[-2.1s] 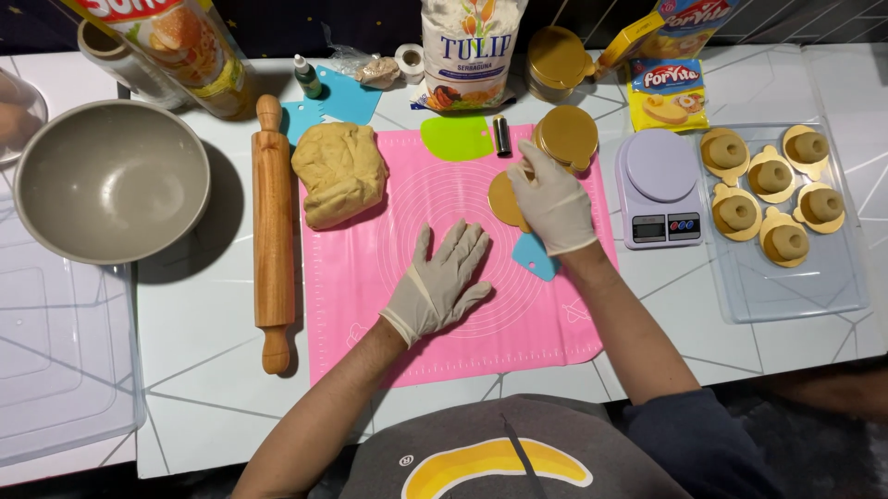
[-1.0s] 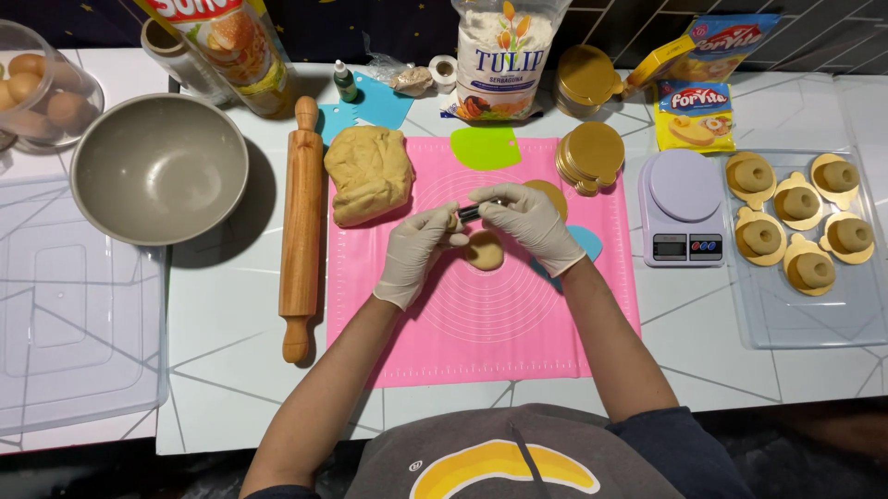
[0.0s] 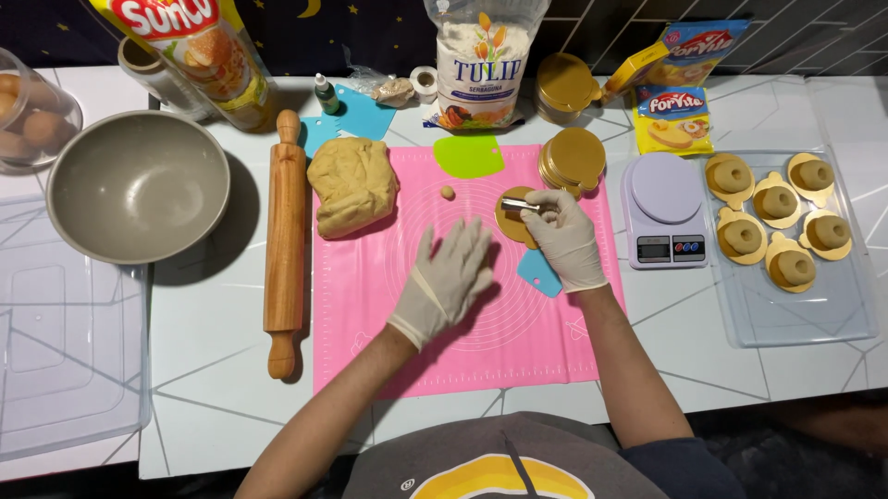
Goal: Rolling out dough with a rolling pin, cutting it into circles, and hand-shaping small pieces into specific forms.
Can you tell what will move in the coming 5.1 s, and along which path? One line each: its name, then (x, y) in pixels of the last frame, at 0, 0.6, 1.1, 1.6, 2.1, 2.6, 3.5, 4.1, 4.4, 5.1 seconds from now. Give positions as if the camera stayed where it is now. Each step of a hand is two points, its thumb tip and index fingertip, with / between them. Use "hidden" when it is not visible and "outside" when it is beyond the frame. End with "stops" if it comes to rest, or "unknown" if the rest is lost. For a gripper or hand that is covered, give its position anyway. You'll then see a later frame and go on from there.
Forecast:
small metal tube cutter: (519, 205) (482, 209) (482, 209) (482, 209) (482, 209) (494, 201) (533, 238) (498, 249) (475, 248) (470, 249)
left hand: (485, 270)/(484, 225) (443, 275)/(440, 227) (441, 285)/(446, 234) (431, 278)/(434, 226) (490, 301)/(485, 252) (495, 295)/(488, 246) (496, 245)/(490, 246) (479, 282)/(463, 231) (471, 289)/(453, 238) (470, 285)/(455, 235)
right hand: (519, 214)/(527, 196) (473, 277)/(469, 244) (447, 295)/(454, 243) (447, 296)/(449, 251) (514, 253)/(508, 223) (482, 211)/(487, 193) (543, 242)/(531, 228) (489, 261)/(497, 236) (472, 260)/(471, 237) (466, 262)/(466, 242)

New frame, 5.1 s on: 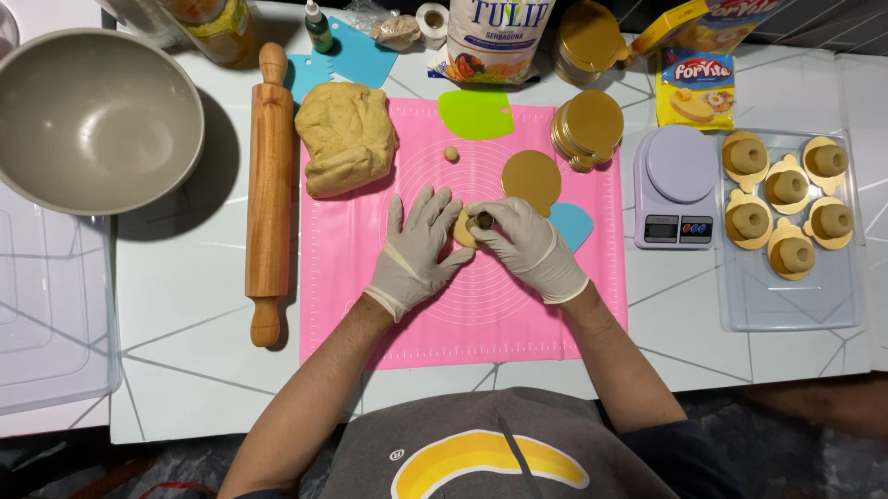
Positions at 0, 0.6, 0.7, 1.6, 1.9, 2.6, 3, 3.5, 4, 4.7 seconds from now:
left hand: (472, 256)/(459, 202) (503, 219)/(523, 160) (557, 208)/(559, 126) (565, 191)/(563, 131) (554, 185)/(554, 129) (555, 185)/(556, 131) (554, 187)/(553, 132) (479, 165)/(510, 141) (468, 258)/(465, 196) (474, 256)/(469, 198)
right hand: (471, 233)/(472, 210) (502, 233)/(500, 213) (541, 222)/(531, 183) (585, 194)/(580, 164) (585, 197)/(578, 168) (584, 197)/(578, 167) (582, 199)/(575, 171) (554, 209)/(543, 194) (471, 236)/(468, 217) (484, 236)/(490, 230)

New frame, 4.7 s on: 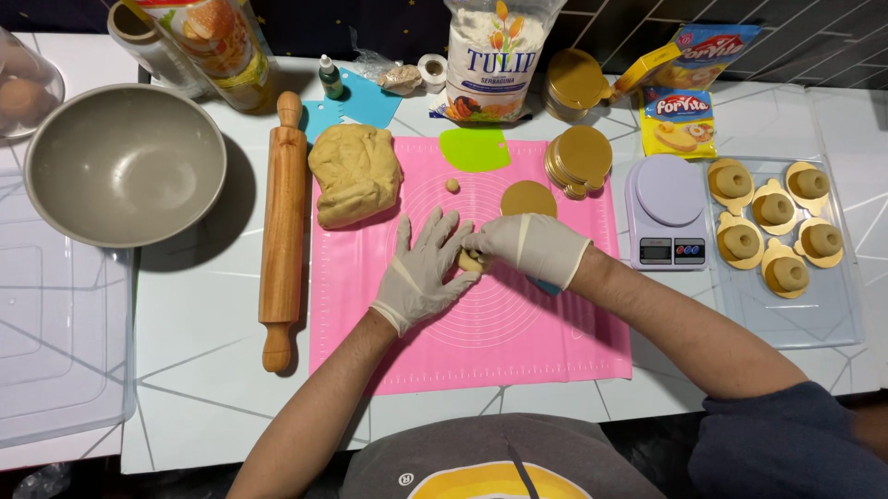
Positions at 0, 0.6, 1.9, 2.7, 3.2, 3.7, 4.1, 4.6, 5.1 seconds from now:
small metal tube cutter: (476, 255) hidden hidden hidden (510, 231) (504, 255) (525, 266) (518, 230) (543, 221)
small dough plug: hidden hidden hidden hidden (493, 232) (474, 265) (497, 268) (454, 187) hidden
left hand: (477, 278)/(470, 223) (476, 278)/(470, 224) (479, 279)/(473, 220) (485, 271)/(488, 233) (502, 261)/(475, 208) (514, 273)/(487, 234) (548, 278)/(531, 241) (447, 207)/(453, 193) (470, 182)/(463, 169)
right hand: (486, 258)/(491, 253) (483, 258)/(490, 256) (483, 261)/(489, 247) (484, 256)/(480, 253) (514, 233)/(512, 206) (518, 274)/(518, 239) (507, 273)/(493, 258) (525, 247)/(521, 238) (531, 233)/(552, 251)

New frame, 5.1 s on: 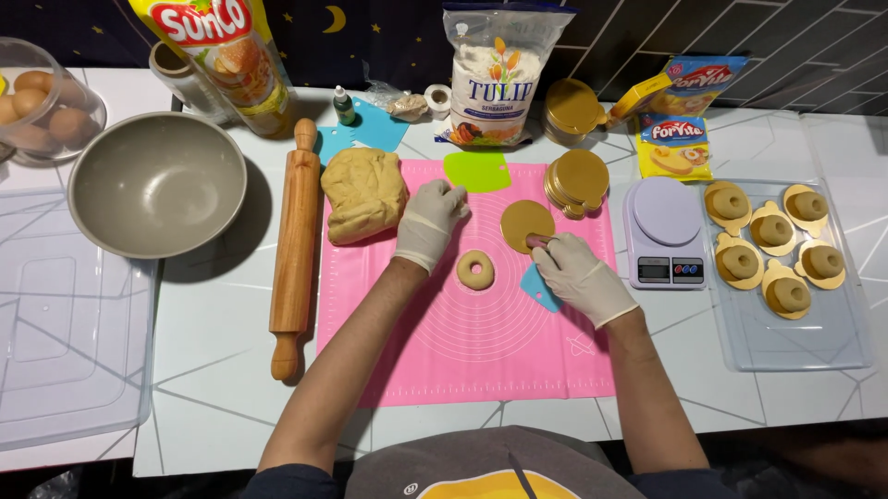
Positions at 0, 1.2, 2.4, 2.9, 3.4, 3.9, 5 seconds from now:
small metal tube cutter: (538, 241) (540, 233) (485, 249) (499, 189) stops
round gold cake board: (527, 225) (527, 225) (527, 225) (527, 225) (527, 225) (527, 228) (539, 249)
left hand: (471, 204)/(465, 192) (371, 169)/(363, 153) (484, 260)/(476, 244) (485, 296)/(473, 243) (455, 273)/(458, 254) (486, 297)/(479, 242) (481, 278)/(478, 260)
right hand: (527, 252)/(548, 270) (543, 238)/(553, 264) (469, 262)/(482, 226) (488, 203)/(496, 172) (509, 244)/(505, 231) (503, 251)/(545, 210) (541, 241)/(543, 217)

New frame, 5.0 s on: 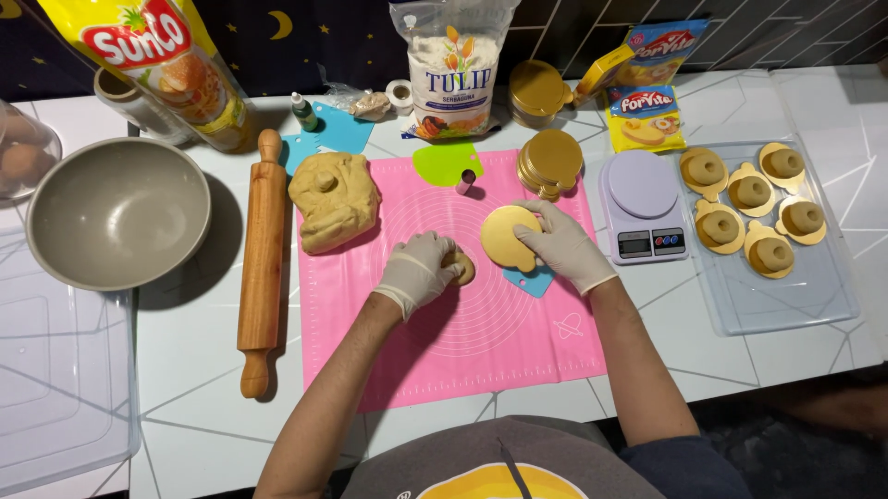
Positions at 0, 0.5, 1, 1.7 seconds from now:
round gold cake board: (511, 236) (517, 233) (472, 245) (461, 256)
left hand: (461, 271)/(457, 252) (462, 272)/(469, 260) (457, 258)/(459, 229) (457, 247)/(460, 225)
right hand: (514, 227)/(515, 202) (528, 219)/(525, 202) (483, 233)/(483, 220) (472, 241)/(457, 231)

